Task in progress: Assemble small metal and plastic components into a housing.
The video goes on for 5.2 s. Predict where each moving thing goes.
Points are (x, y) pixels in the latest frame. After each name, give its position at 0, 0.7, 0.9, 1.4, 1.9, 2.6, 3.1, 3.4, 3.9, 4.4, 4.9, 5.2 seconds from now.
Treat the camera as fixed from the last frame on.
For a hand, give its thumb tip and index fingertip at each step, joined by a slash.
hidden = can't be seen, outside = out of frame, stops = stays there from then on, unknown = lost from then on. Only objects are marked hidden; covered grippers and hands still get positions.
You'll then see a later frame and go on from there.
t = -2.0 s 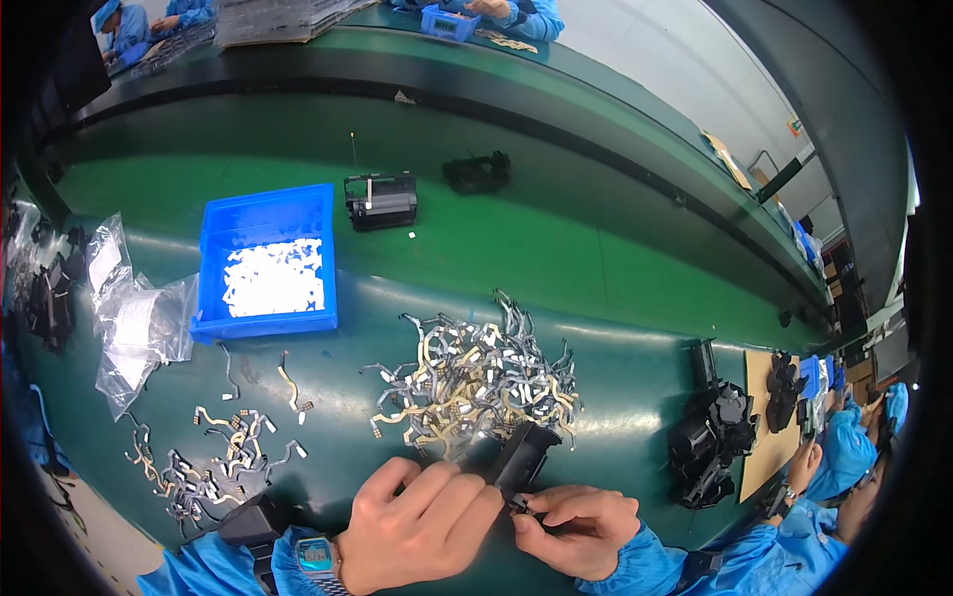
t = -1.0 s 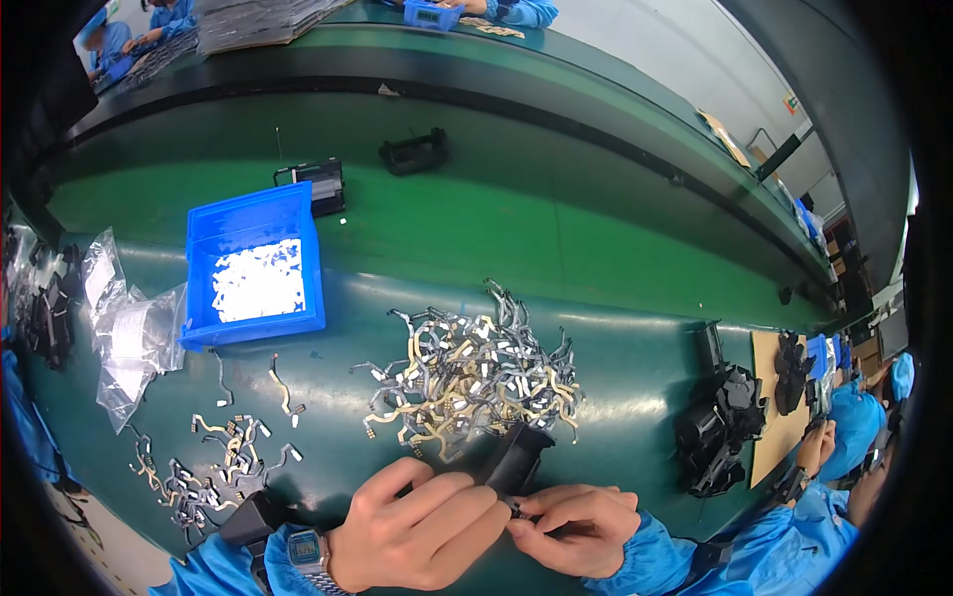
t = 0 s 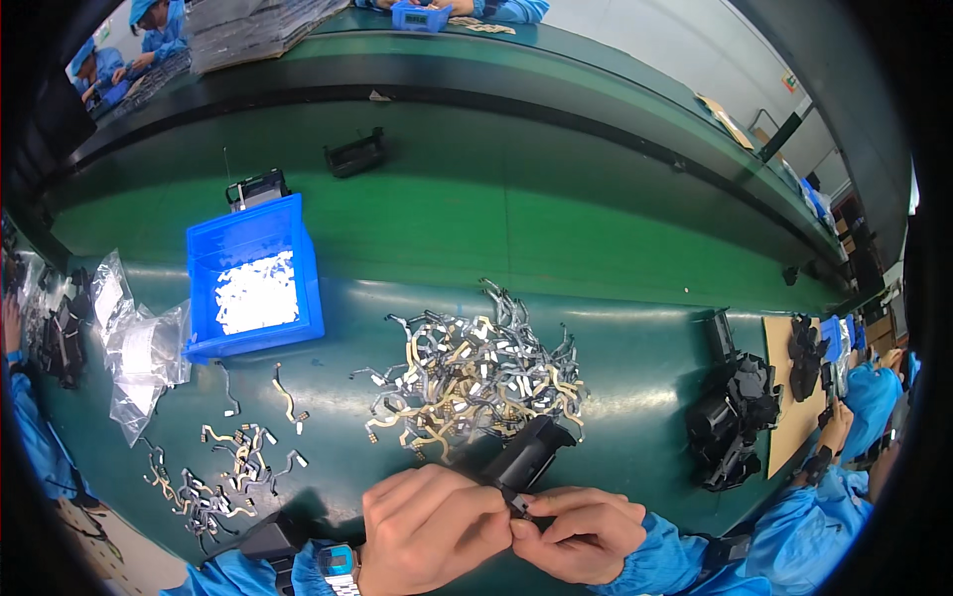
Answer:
black plastic housing: (529, 456) (524, 457) (524, 458) (524, 467) (522, 470) (517, 466) (520, 471) (518, 472) (515, 469) (495, 450) (484, 451) (485, 455)
thin flex cable with connector: (521, 507) (519, 507) (521, 509) (526, 525) (527, 529) (525, 520) (528, 526) (526, 524) (523, 524) (510, 513) (499, 502) (500, 502)
left hand: (503, 505)/(497, 503) (505, 507)/(496, 506) (506, 507)/(495, 509) (507, 520)/(501, 519) (513, 523)/(504, 522) (513, 519)/(506, 512) (492, 535)/(498, 524) (517, 524)/(506, 520) (501, 528)/(502, 520) (508, 519)/(509, 496) (484, 511)/(485, 493) (482, 510)/(488, 496)
right hand: (501, 527)/(547, 530) (501, 530)/(549, 536) (501, 533)/(551, 537) (504, 552)/(553, 543) (511, 547)/(558, 548) (508, 538)/(557, 532) (508, 539)/(561, 539) (508, 540)/(558, 540) (508, 538)/(558, 538) (506, 521)/(538, 512) (498, 518)/(511, 492) (505, 517)/(511, 497)

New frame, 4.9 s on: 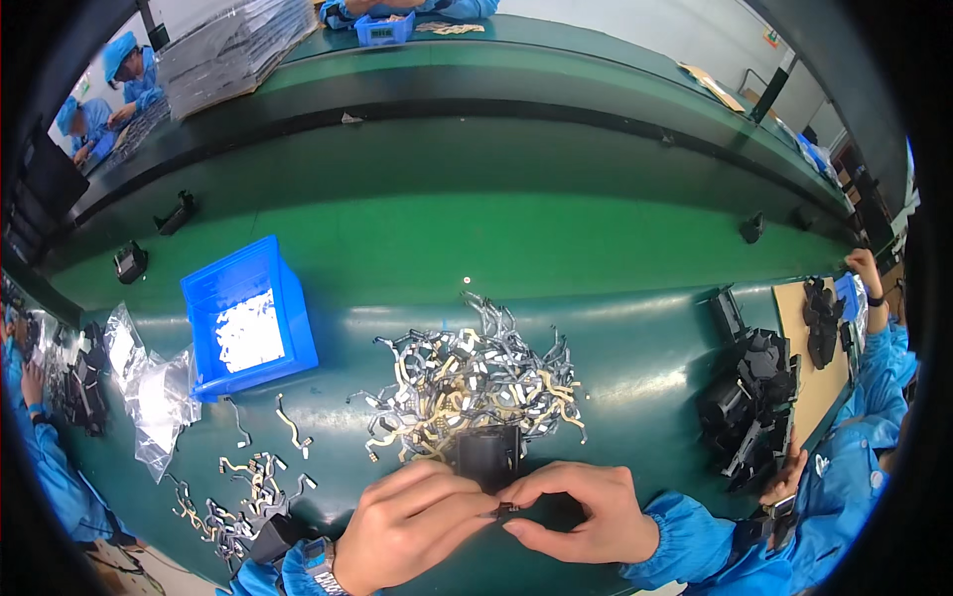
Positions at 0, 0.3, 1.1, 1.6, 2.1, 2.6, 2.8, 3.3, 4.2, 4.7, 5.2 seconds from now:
black plastic housing: (487, 460) (487, 463) (492, 461) (498, 465) (490, 464) (487, 468) (492, 467) (464, 534) (517, 180) (409, 190) (409, 190)
black plastic housing: (752, 228) (752, 228) (752, 228) (752, 228) (752, 228) (752, 228) (752, 228) (752, 228) (752, 228) (659, 214) (505, 527)
thin flex cable with connector: (505, 510) (504, 508) (501, 509) (496, 512) (490, 515) (485, 519) (485, 520) (496, 438) (514, 148) (423, 159) (423, 159)
left hand: (490, 519)/(488, 502) (488, 519)/(491, 505) (485, 518)/(492, 502) (488, 521)/(498, 501) (493, 522)/(503, 502) (493, 522)/(503, 501) (493, 522)/(508, 502) (504, 535)/(520, 510) (458, 472)/(476, 463) (491, 476)/(494, 465) (424, 456)/(440, 438)
right hand: (507, 524)/(517, 498) (514, 523)/(519, 503) (516, 521)/(516, 505) (521, 521)/(523, 507) (527, 515)/(527, 506) (530, 514)/(531, 499) (528, 515)/(526, 491) (534, 512)/(489, 467) (498, 243)/(551, 189) (641, 220)/(670, 176) (517, 544)/(525, 499)

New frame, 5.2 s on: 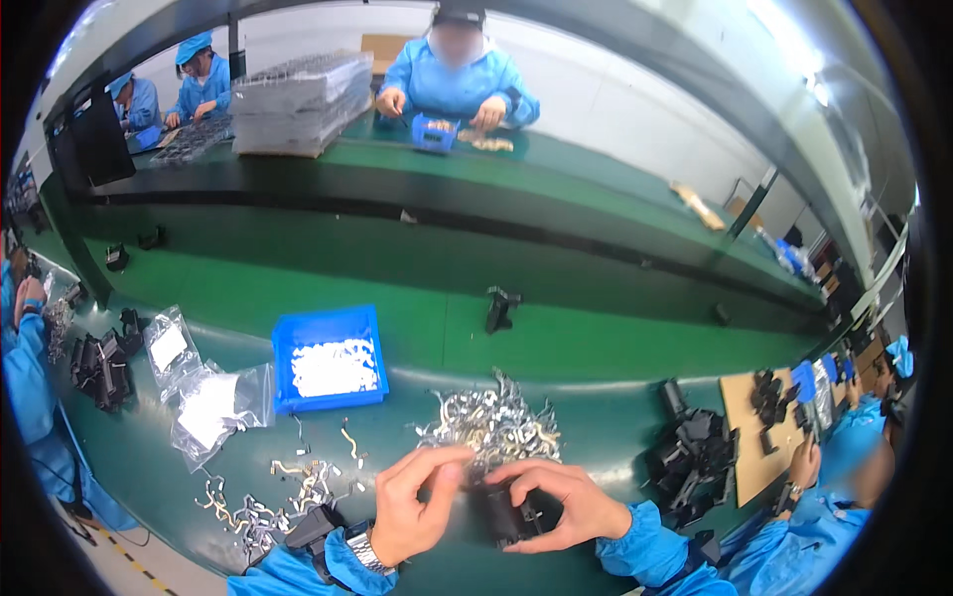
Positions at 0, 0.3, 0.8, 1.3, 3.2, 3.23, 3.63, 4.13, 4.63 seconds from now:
black plastic housing: (509, 514) (498, 534) (504, 541) (498, 541) (487, 548) (487, 548) (487, 548) (489, 552) (511, 534)
thin flex cable with connector: hidden hidden hidden hidden hidden hidden (494, 493) (552, 481) (510, 545)
left hand: (458, 462)/(468, 452) (450, 465)/(458, 458) (459, 470)/(466, 463) (446, 479)/(442, 473) (359, 399)/(365, 383) (374, 401)/(382, 383) (477, 499)/(478, 488) (484, 573)/(496, 521) (489, 551)/(518, 505)
right hand: (512, 538)/(522, 498) (497, 565)/(501, 530) (500, 587)/(489, 525) (486, 545)/(482, 515) (509, 495)/(513, 491) (508, 496)/(513, 492) (499, 499)/(507, 491) (553, 484)/(558, 472) (541, 550)/(528, 549)

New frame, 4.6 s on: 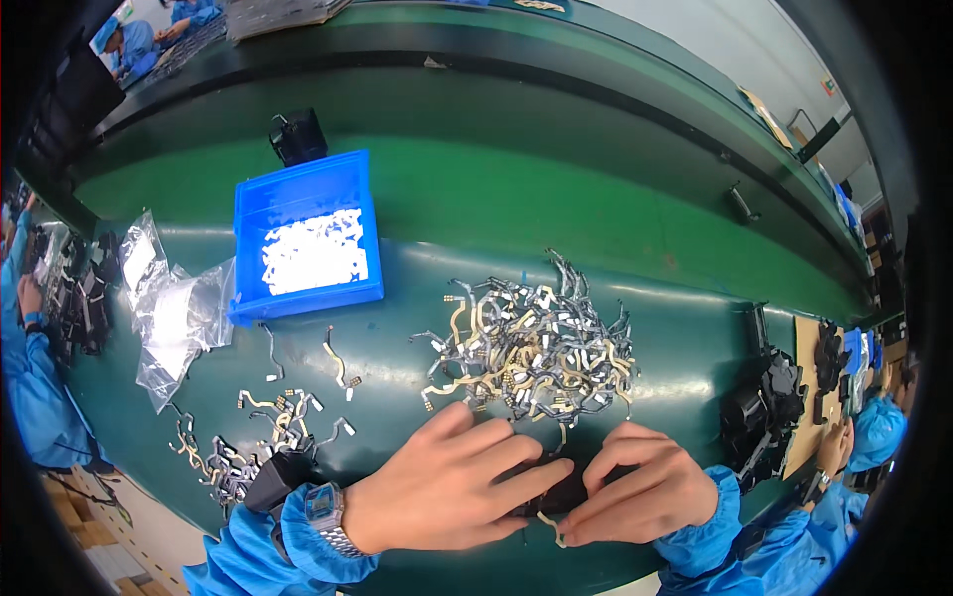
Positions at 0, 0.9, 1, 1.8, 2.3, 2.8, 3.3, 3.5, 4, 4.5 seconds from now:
thin flex cable with connector: (549, 523) (539, 523) (538, 524) (535, 521) (526, 516) (529, 511) hidden hidden hidden hidden
left hand: (520, 522)/(568, 468) (522, 520)/(570, 466) (524, 521)/(571, 466) (528, 521)/(573, 465) (525, 521)/(567, 464) (504, 498)/(508, 492) (503, 486)/(511, 480) (504, 486)/(509, 481) (507, 479)/(505, 477) (507, 471)/(507, 467)
right hand: (587, 533)/(572, 533) (588, 532)/(573, 532) (582, 534)/(567, 537) (572, 535)/(560, 536) (553, 521)/(537, 520) (550, 515)/(541, 503) (544, 512)/(554, 486) stops

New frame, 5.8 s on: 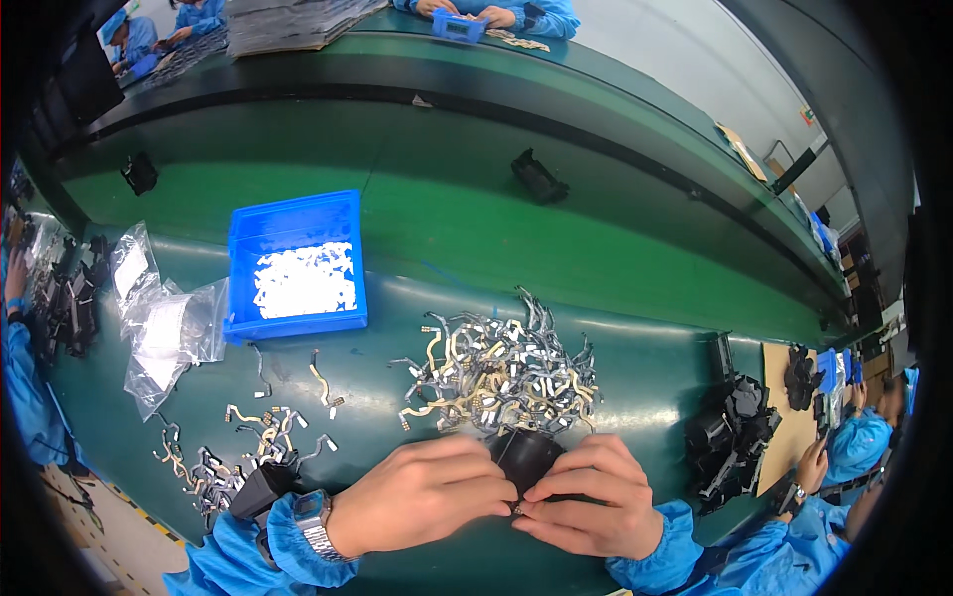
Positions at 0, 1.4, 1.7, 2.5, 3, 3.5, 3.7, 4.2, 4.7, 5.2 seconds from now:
black plastic housing: (527, 460) (592, 212) (659, 225) stops
black plastic housing: (539, 177) (539, 177) (484, 170) (509, 379) (520, 542) stops
thin flex cable with connector: (514, 507) hidden (663, 188) stops
thin flex cable with connector: hidden hidden hidden hidden (503, 431) (518, 464) (514, 466) (525, 461) (514, 469) (515, 461)
left hand: (498, 515)/(512, 495) (510, 469)/(509, 451) (507, 470)/(507, 459) (474, 445)/(478, 434) (475, 429)/(480, 424) (509, 480)/(512, 464) (498, 479)/(507, 469) (497, 477)/(504, 471) (425, 412)/(429, 414) (494, 469)/(505, 445)
right hand: (519, 522)/(526, 514) (565, 209)/(605, 147) (495, 201)/(498, 184) (445, 541)/(473, 517) (519, 449)/(531, 424) (521, 455)/(511, 445) (525, 473)/(512, 448) (517, 484)/(525, 457) (516, 481)/(528, 462) (523, 471)/(528, 462)

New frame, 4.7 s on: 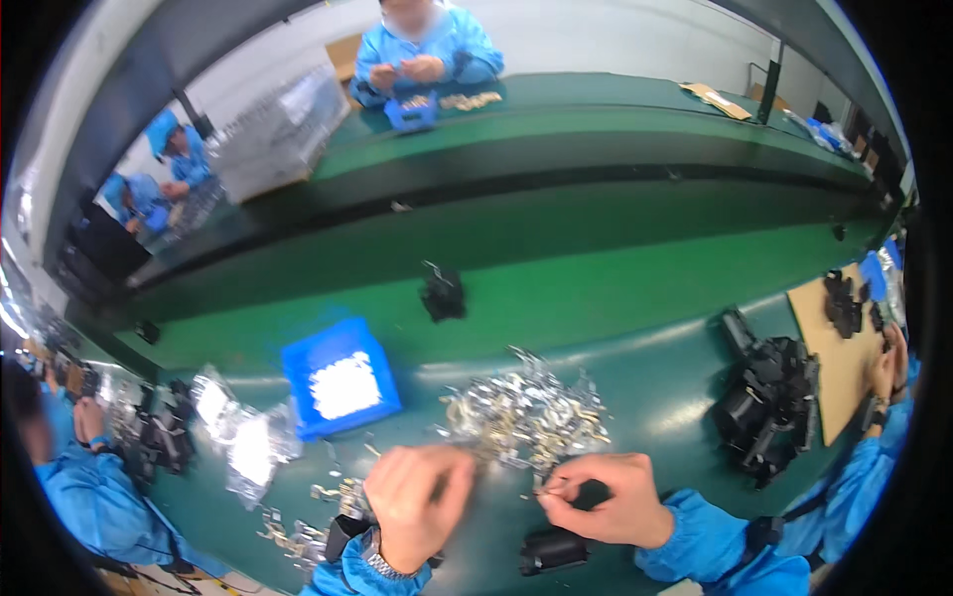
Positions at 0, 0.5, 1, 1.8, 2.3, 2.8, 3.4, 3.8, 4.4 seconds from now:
black plastic housing: (554, 551) (554, 551) (554, 551) (567, 519) (564, 520) (557, 522) (553, 518) (563, 518) (565, 519)
thin flex cable with connector: (542, 490) (543, 484) (549, 499) (553, 554) (559, 546) (542, 545) (543, 535) (542, 526) hidden
left hand: (458, 459)/(457, 460) (526, 493)/(525, 473) (534, 497)/(529, 489) (546, 551)/(562, 501) (550, 548)/(560, 500) (547, 551)/(562, 500) (523, 532)/(519, 529) (521, 520)/(519, 514) (523, 517)/(518, 517)
right hand: (547, 500)/(552, 483) (554, 491)/(552, 483) (553, 508)/(547, 490) (594, 560)/(579, 563) (597, 549)/(579, 547) (566, 556)/(543, 557) (561, 545)/(551, 527) (556, 545)/(553, 520) (563, 545)/(559, 522)

